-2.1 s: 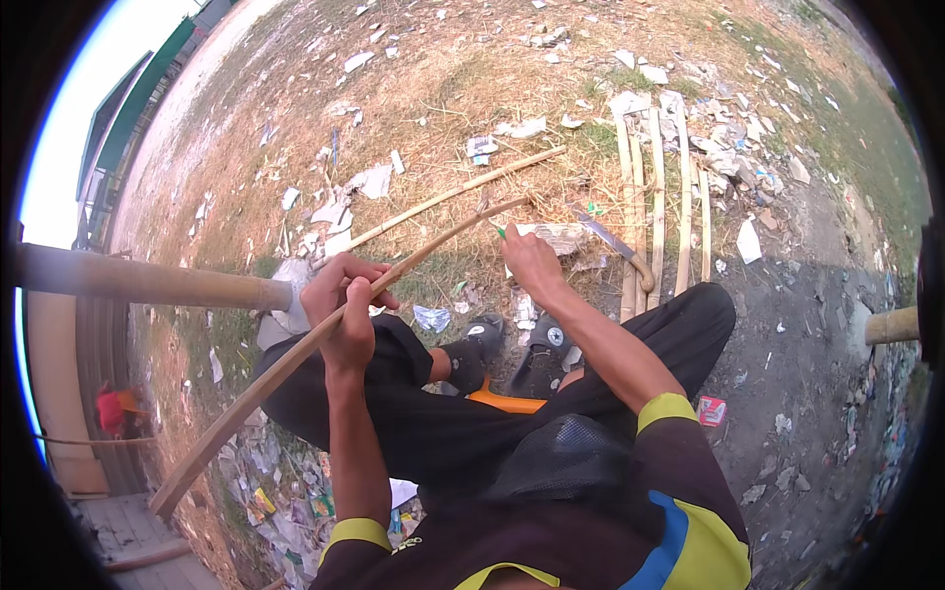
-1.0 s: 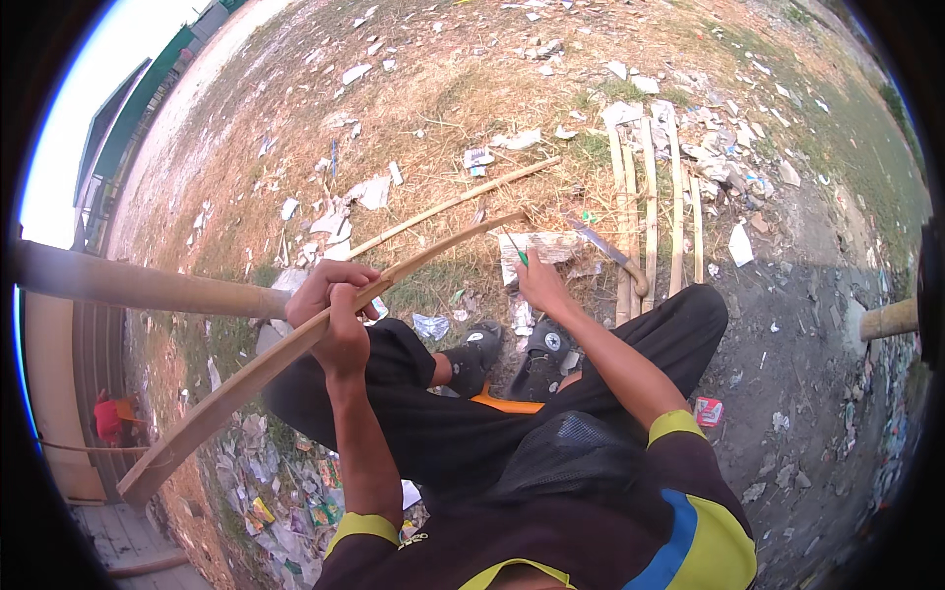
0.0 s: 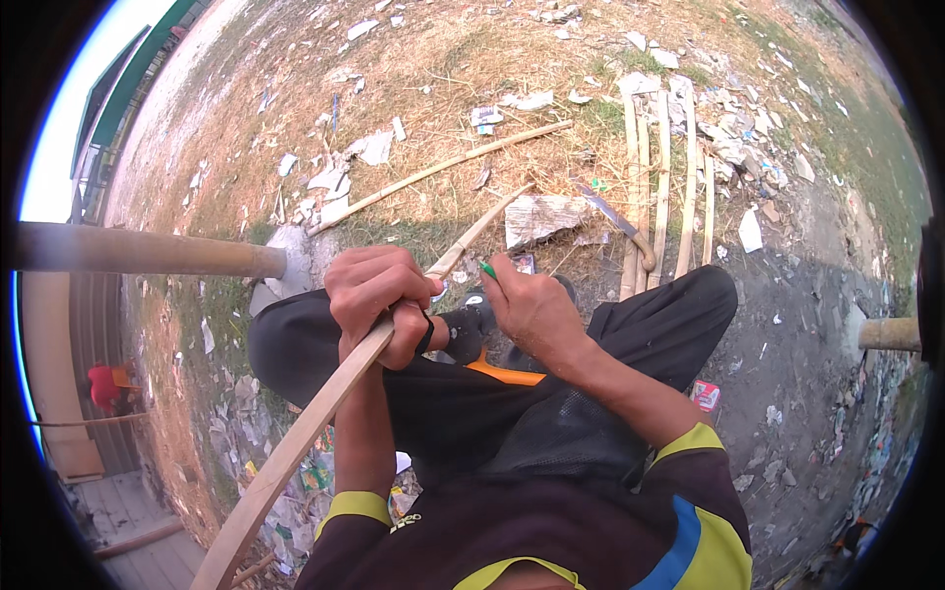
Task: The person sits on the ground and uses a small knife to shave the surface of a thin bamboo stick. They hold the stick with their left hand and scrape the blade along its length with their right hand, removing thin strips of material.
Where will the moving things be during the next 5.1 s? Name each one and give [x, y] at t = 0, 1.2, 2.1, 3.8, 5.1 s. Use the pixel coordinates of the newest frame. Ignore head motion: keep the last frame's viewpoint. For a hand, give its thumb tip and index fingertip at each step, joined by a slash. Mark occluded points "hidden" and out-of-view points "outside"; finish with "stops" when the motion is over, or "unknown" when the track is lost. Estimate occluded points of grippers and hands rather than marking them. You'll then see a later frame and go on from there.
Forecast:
thin bamboo strip: [387, 330] [352, 295] [335, 288] [336, 277] [347, 285]
small green-handled knife: [483, 265] [477, 236] [464, 236] [495, 202] [510, 196]
left hand: [415, 308]/[412, 297] [370, 254]/[386, 256] [345, 240]/[365, 247] [348, 234]/[370, 244] [359, 244]/[378, 252]
right hand: [490, 277]/[506, 275] [480, 252]/[494, 251] [468, 249]/[481, 248] [491, 216]/[502, 213] [518, 214]/[527, 215]

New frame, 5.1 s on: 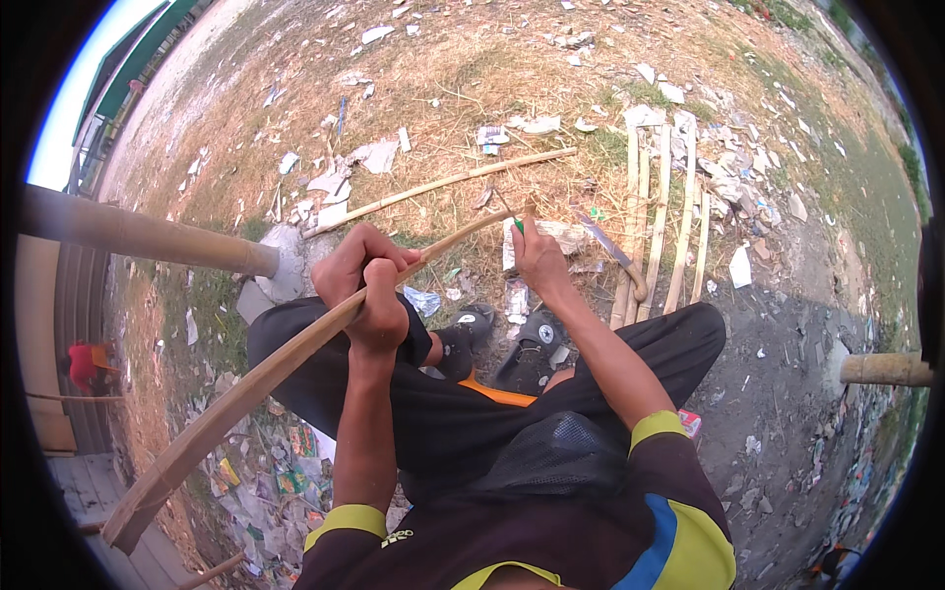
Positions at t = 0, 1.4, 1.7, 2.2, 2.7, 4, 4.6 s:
thin bamboo strip: [362, 298] [366, 301] [350, 297] [362, 297] [362, 295] [362, 303] [415, 367]
small green-handled knife: [515, 220] [490, 244] [479, 241] [501, 241] [507, 236] [469, 269] [499, 279]
left hand: [378, 259]/[396, 268] [387, 266]/[401, 271] [371, 256]/[388, 262] [385, 263]/[399, 269] [378, 263]/[394, 268] [385, 266]/[399, 272] [445, 342]/[438, 325]
right hand: [521, 239]/[530, 240] [487, 263]/[501, 266] [482, 253]/[496, 257] [500, 255]/[513, 258] [507, 252]/[516, 251] [471, 285]/[484, 287] [500, 295]/[512, 294]

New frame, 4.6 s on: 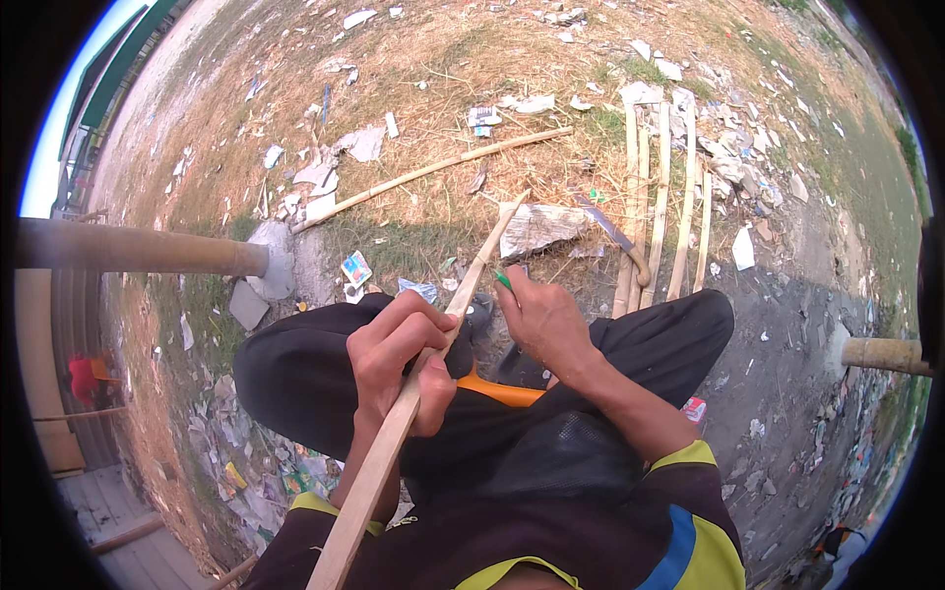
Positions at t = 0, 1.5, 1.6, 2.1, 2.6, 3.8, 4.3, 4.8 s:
thin bamboo strip: [413, 389] [425, 391] [438, 399] [427, 396] [394, 370] [384, 376] [316, 321] [383, 334]
small green-handled knife: [498, 274] [487, 287] [495, 302] [489, 298] [552, 252] [484, 291] [458, 284] [468, 287]
left hand: [445, 362]/[435, 340] [466, 382]/[450, 356] [472, 390]/[456, 361] [461, 386]/[443, 358] [425, 352]/[416, 335] [410, 340]/[406, 330] [348, 279]/[355, 285] [409, 291]/[403, 296]
right hand: [500, 292]/[513, 291] [496, 293]/[515, 310] [502, 298]/[520, 316] [490, 296]/[514, 310] [550, 257]/[558, 268] [486, 297]/[501, 292] [455, 318]/[464, 300] [474, 306]/[489, 299]

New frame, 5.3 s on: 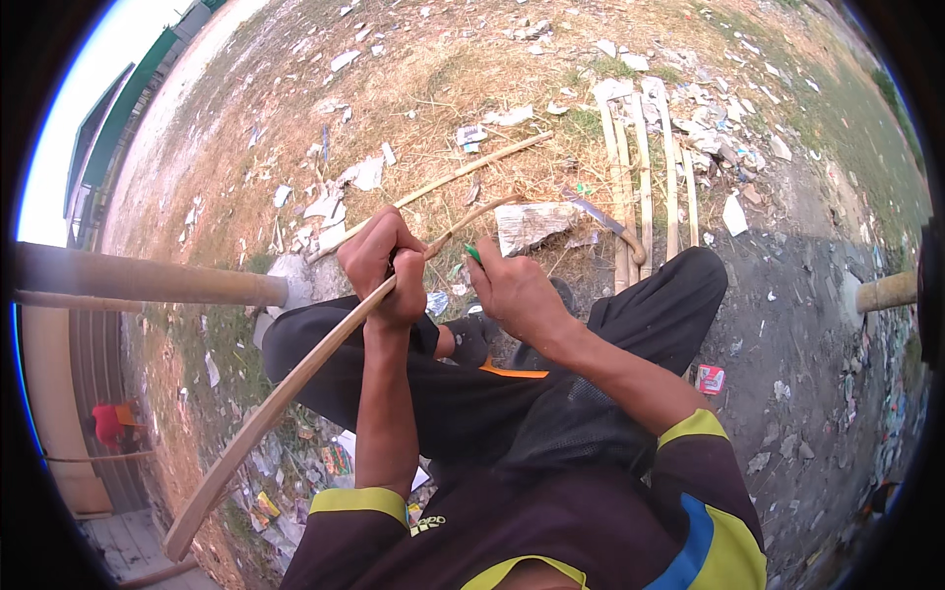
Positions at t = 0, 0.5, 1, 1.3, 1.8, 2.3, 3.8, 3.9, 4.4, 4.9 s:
thin bamboo strip: [385, 289] [355, 246] [291, 211] [318, 236] [370, 264] [371, 270] [357, 273] [350, 274] [338, 274] [373, 294]
small green-handled knife: [470, 249] [503, 222] [533, 205] [507, 229] [463, 252] [485, 247] [499, 247] [504, 243] [474, 237] [444, 282]
left hand: [407, 251]/[404, 257] [383, 209]/[382, 223] [238, 180]/[265, 200] [275, 194]/[298, 220] [298, 262]/[324, 255] [299, 281]/[324, 273] [282, 273]/[308, 265] [279, 274]/[305, 261] [274, 276]/[298, 259] [314, 327]/[336, 308]
right hand: [475, 266]/[488, 260] [506, 244]/[513, 237] [527, 222]/[535, 228] [508, 246]/[516, 246] [469, 276]/[484, 275] [485, 270]/[497, 269] [496, 260]/[505, 262] [503, 257]/[512, 259] [482, 256]/[492, 261] [463, 300]/[481, 295]

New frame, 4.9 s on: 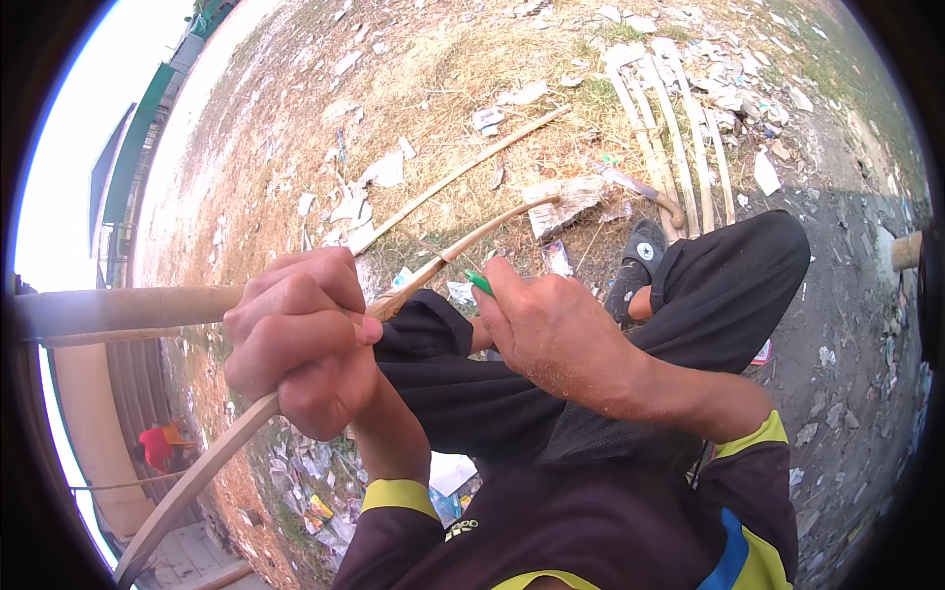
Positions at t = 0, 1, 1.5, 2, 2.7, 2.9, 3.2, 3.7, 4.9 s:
thin bamboo strip: [382, 307] [371, 295] [355, 298] [354, 296] [326, 288] [323, 287] [318, 289] [326, 294] [320, 284]
small green-handled knife: [471, 276] [527, 227] [512, 226] [560, 208] [525, 217] [539, 211] [537, 224] [538, 207] [508, 186]
left hand: [322, 350]/[345, 326] [294, 325]/[323, 306] [281, 326]/[309, 304] [290, 312]/[313, 294] [253, 304]/[272, 291] [252, 307]/[273, 294] [242, 310]/[266, 290] [249, 323]/[273, 300] [246, 296]/[269, 286]
right hand: [493, 292]/[512, 285] [525, 246]/[541, 246] [518, 239]/[532, 236] [568, 238]/[578, 238] [526, 233]/[540, 233] [542, 231]/[555, 231] [540, 238]/[552, 238] [536, 226]/[549, 225] [518, 200]/[530, 205]

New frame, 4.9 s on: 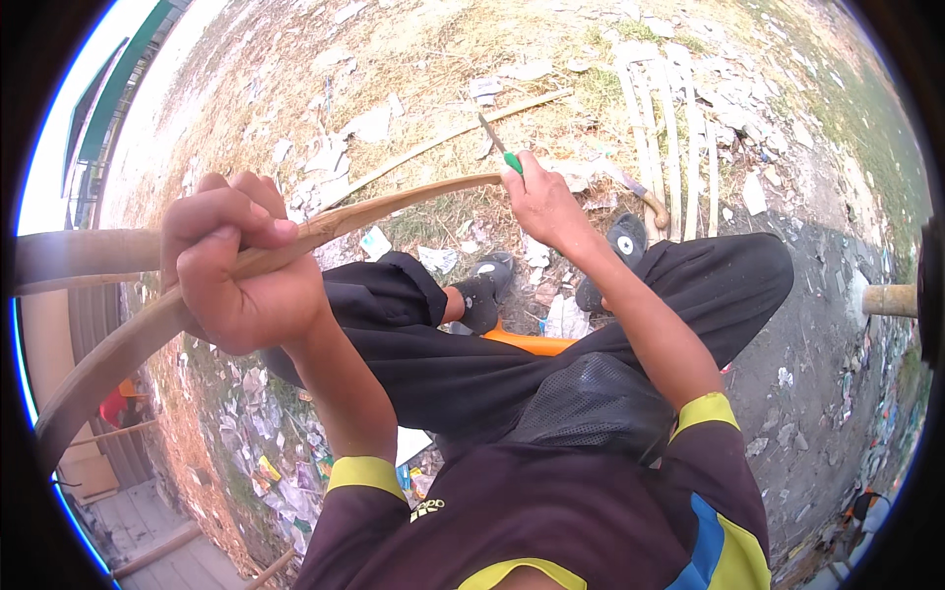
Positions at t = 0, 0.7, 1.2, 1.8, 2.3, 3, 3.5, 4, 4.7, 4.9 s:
thin bamboo strip: [306, 235] [346, 271] [353, 279] [381, 287] [362, 293] [361, 290] [311, 262] [331, 298] [370, 319] [383, 315]
small green-handled knife: [506, 155] [485, 225] [464, 239] [500, 218] [517, 217] [507, 207] [514, 183] [492, 194] [482, 250] [482, 256]
left hand: [215, 243]/[243, 232] [284, 305]/[311, 281] [293, 325]/[315, 305] [312, 332]/[334, 310] [304, 347]/[321, 320] [318, 330]/[325, 323] [237, 293]/[264, 275] [279, 340]/[298, 317] [336, 357]/[353, 354] [349, 358]/[360, 357]
right hand: [516, 170]/[525, 178] [480, 243]/[502, 247] [465, 264]/[490, 265] [506, 229]/[525, 235] [514, 231]/[532, 237] [508, 222]/[522, 228] [521, 193]/[537, 195] [499, 210]/[510, 215] [487, 275]/[507, 275] [490, 270]/[509, 268]

